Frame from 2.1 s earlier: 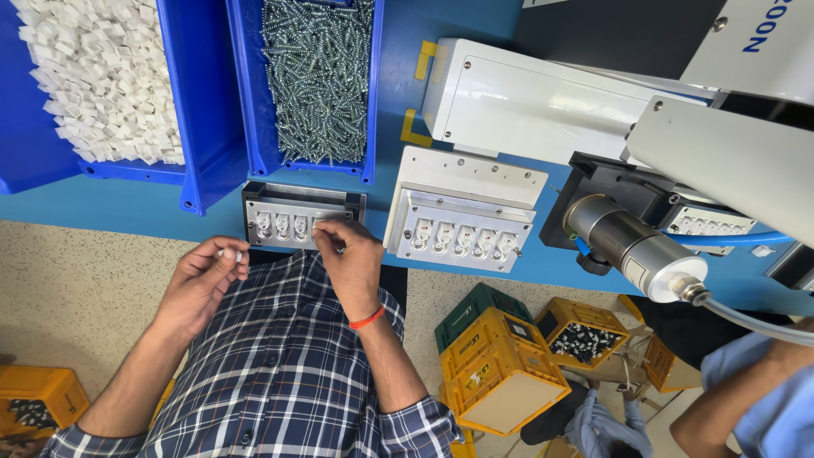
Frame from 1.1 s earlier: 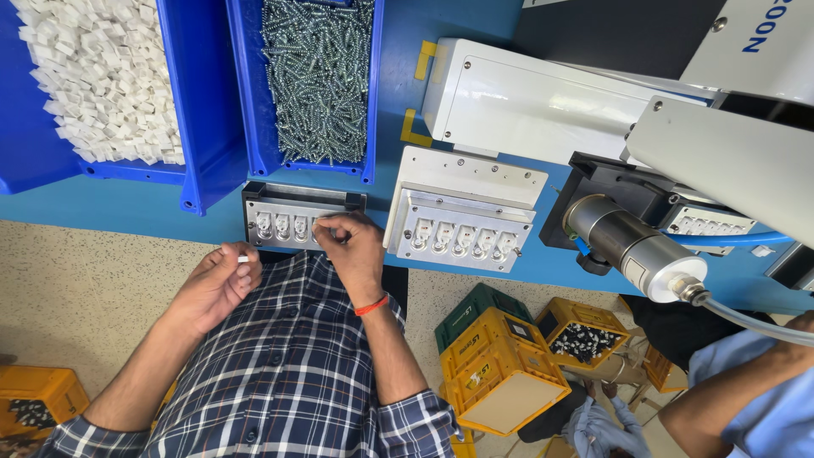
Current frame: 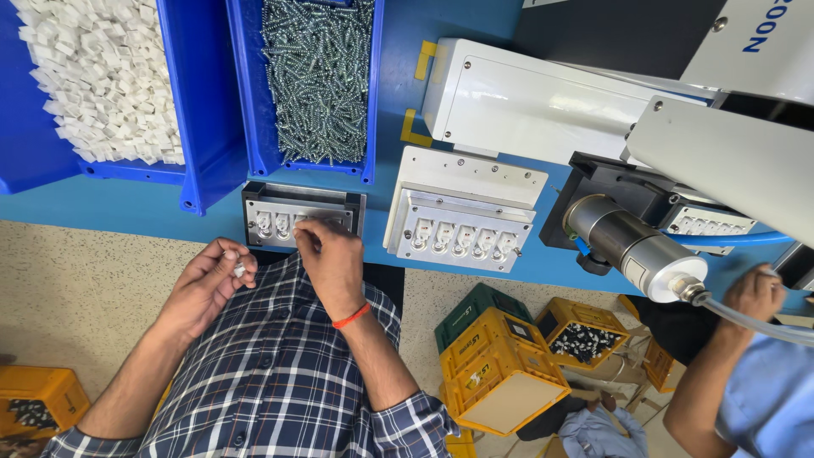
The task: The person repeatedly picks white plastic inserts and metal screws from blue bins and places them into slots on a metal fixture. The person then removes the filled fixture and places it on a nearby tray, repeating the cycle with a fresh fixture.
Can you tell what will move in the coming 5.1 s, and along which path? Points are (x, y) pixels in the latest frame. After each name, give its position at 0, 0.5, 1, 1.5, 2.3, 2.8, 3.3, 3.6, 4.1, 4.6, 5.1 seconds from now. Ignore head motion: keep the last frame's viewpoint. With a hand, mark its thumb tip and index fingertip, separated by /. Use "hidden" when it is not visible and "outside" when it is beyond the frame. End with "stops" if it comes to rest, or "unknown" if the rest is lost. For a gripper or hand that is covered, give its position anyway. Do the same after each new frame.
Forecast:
handful of white plastic inserts: (239, 270) (232, 260) (244, 266) (232, 255) (216, 260) (118, 171) hidden hidden hidden hidden hidden
bunch of white switch assemblies: (290, 225) (290, 225) (290, 225) (290, 225) (290, 225) (290, 225) (290, 225) (294, 227) (299, 229) (222, 249) (83, 216)
left hand: (230, 251)/(246, 254) (223, 255)/(240, 253) (237, 262)/(248, 266) (230, 256)/(246, 245) (224, 266)/(225, 260) (138, 201)/(136, 178) (208, 240)/(206, 229) (260, 236)/(257, 214) (295, 240)/(289, 219) (203, 230)/(222, 238) (66, 215)/(60, 203)
right hand: (296, 230)/(297, 223) (298, 225)/(297, 222) (247, 276)/(241, 257) (282, 233)/(281, 224) (240, 273)/(236, 248) (262, 231)/(261, 223) (262, 220)/(256, 214) (282, 230)/(282, 218) (319, 235)/(320, 220) (315, 253)/(317, 230) (59, 241)/(46, 224)

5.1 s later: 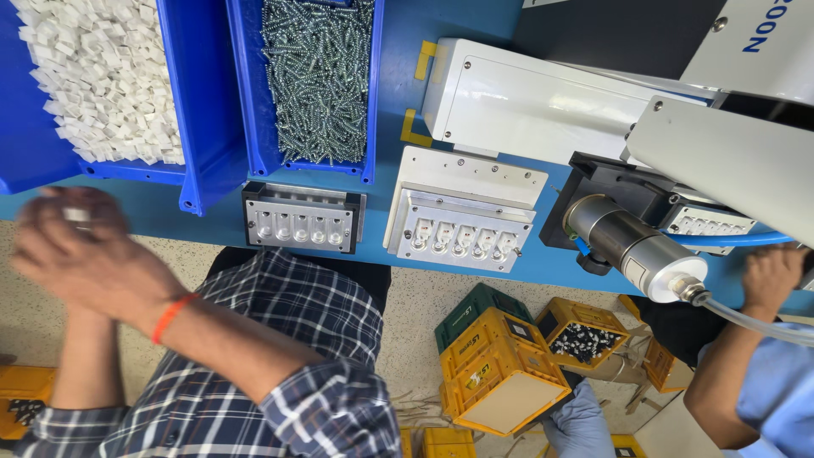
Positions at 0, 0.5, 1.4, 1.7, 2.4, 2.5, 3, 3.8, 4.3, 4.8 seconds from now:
metal five-slot fixture plate: (299, 226) (296, 228) (580, 272) (613, 270) hidden hidden hidden hidden hidden hidden
metal five-slot fixture plate: (464, 238) (464, 238) (464, 238) (464, 238) (302, 253) (298, 237) (298, 228) stops
metal five-slot fixture plate: (710, 225) (710, 225) (710, 225) (710, 225) (631, 281) (621, 288) (458, 247) (464, 238) stops
left hand: (62, 216)/(56, 204) (279, 235)/(265, 208) (430, 282)/(445, 234) (453, 240)/(481, 209) (301, 280)/(304, 225) (297, 266)/(301, 212) (310, 256)/(311, 206) (358, 287)/(355, 249) (332, 181)/(329, 145) (325, 109)/(327, 95)
right hand: (55, 241)/(41, 224) (224, 247)/(212, 225) (575, 282)/(585, 266) (621, 278)/(630, 262) (652, 275)/(691, 251) (602, 296)/(642, 264) (450, 268)/(460, 208) (623, 191)/(673, 177) (682, 158)/(718, 144) (496, 286)/(506, 273)

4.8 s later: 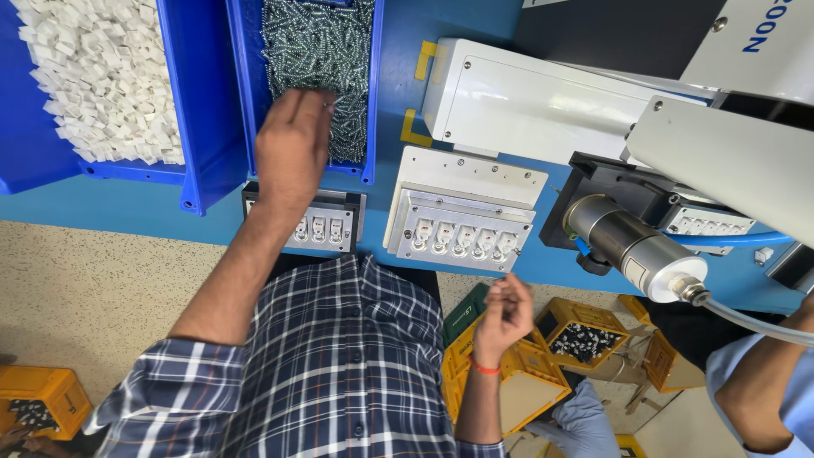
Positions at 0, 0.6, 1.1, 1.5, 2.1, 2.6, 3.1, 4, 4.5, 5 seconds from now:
handful of metal screws: (324, 104) (282, 157) (274, 240) (262, 270) (270, 290) (250, 259) (275, 264) (257, 268) stops
left hand: (325, 110)/(327, 97) (267, 142)/(277, 141) (260, 221)/(273, 224) (250, 259)/(266, 259) (273, 296)/(286, 288) (242, 253)/(255, 254) (275, 261)/(286, 265) (261, 274)/(274, 249) (255, 271)/(270, 248) (258, 279)/(274, 253)
right hand: (497, 287)/(507, 274) (392, 300)/(393, 292) (295, 298)/(312, 272) (256, 312)/(265, 294) (293, 309)/(293, 298) (337, 245)/(339, 236) (291, 288)/(294, 275) (321, 241)/(319, 233) (320, 243)/(317, 231) (275, 290)/(268, 282)

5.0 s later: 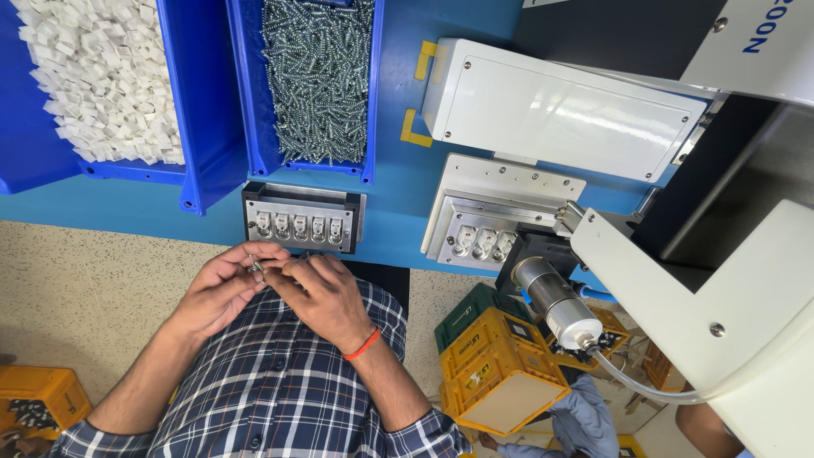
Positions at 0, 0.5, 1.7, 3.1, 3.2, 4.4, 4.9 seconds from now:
left hand: (258, 276)/(275, 250) (272, 278)/(279, 260) (268, 264)/(274, 254) (242, 281)/(248, 252) (243, 283)/(248, 255) (211, 250)/(210, 240) (273, 171)/(283, 138)
right hand: (276, 287)/(269, 279) (278, 279)/(286, 268) (280, 262)/(275, 249) (243, 283)/(239, 270) (242, 283)/(243, 273) (267, 236)/(266, 230) (266, 237)/(265, 229)

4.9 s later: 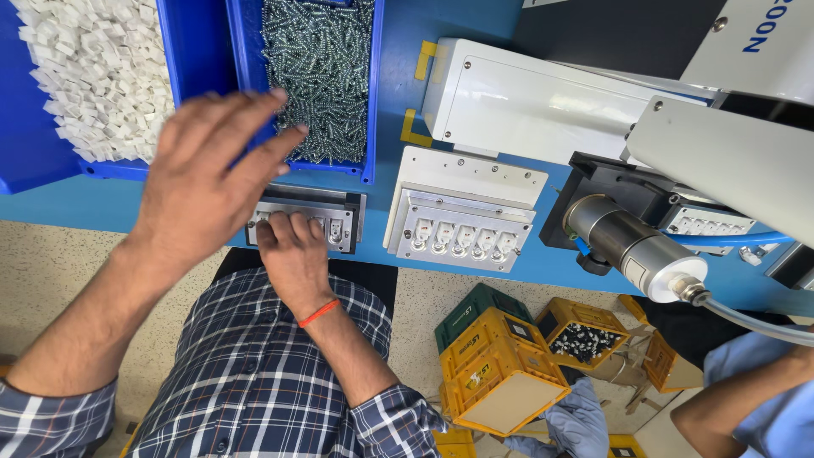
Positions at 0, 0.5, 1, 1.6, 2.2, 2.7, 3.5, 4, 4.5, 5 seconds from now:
handful of white plastic inserts: hidden hidden (106, 81) (69, 96) (182, 272) (125, 188) (163, 240) (255, 258) (274, 253) (250, 256)
left hand: (273, 171)/(282, 138) (191, 116)/(159, 76) (58, 51)/(77, 44) (44, 76)/(61, 89) (156, 263)/(182, 253) (112, 182)/(119, 183) (163, 228)/(169, 222) (251, 258)/(262, 247) (270, 257)/(287, 247) (245, 252)/(263, 243)
right hand: (267, 237)/(266, 229) (254, 273)/(259, 257) (288, 288)/(293, 278) (274, 290)/(280, 275) (208, 294)/(193, 267) (277, 274)/(283, 266) (335, 233)/(337, 225) (331, 235)/(334, 224) (322, 243)/(318, 233) (319, 231)/(319, 222)

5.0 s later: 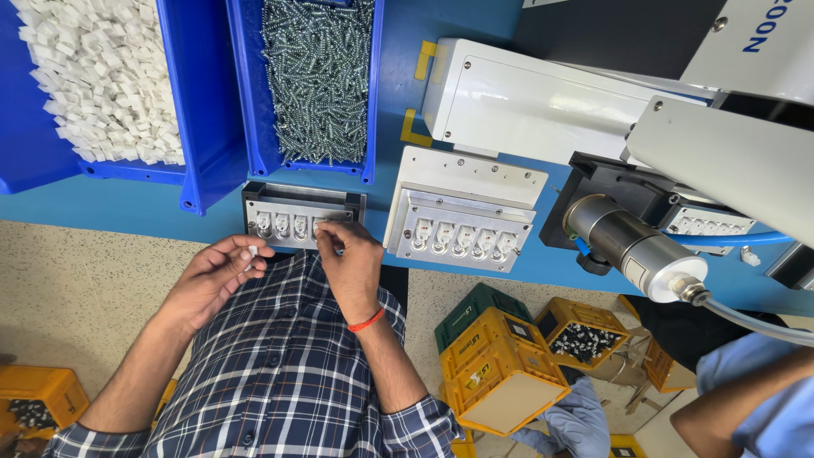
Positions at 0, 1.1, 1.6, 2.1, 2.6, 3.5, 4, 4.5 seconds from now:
handful of white plastic inserts: (251, 257) (247, 252) (250, 250) (236, 256) (232, 255) (233, 261) (219, 260) (201, 245)
left hand: (246, 253)/(263, 245) (252, 256)/(260, 245) (259, 253)/(266, 242) (237, 248)/(253, 236) (228, 255)/(247, 237) (234, 261)/(254, 229) (220, 263)/(245, 244) (200, 247)/(220, 241)
right hand: (319, 232)/(320, 223) (320, 229)/(317, 223) (274, 256)/(268, 247) (299, 231)/(299, 224) (296, 230)/(295, 225) (265, 257)/(255, 244) (261, 251)/(257, 240) (278, 236)/(276, 225)

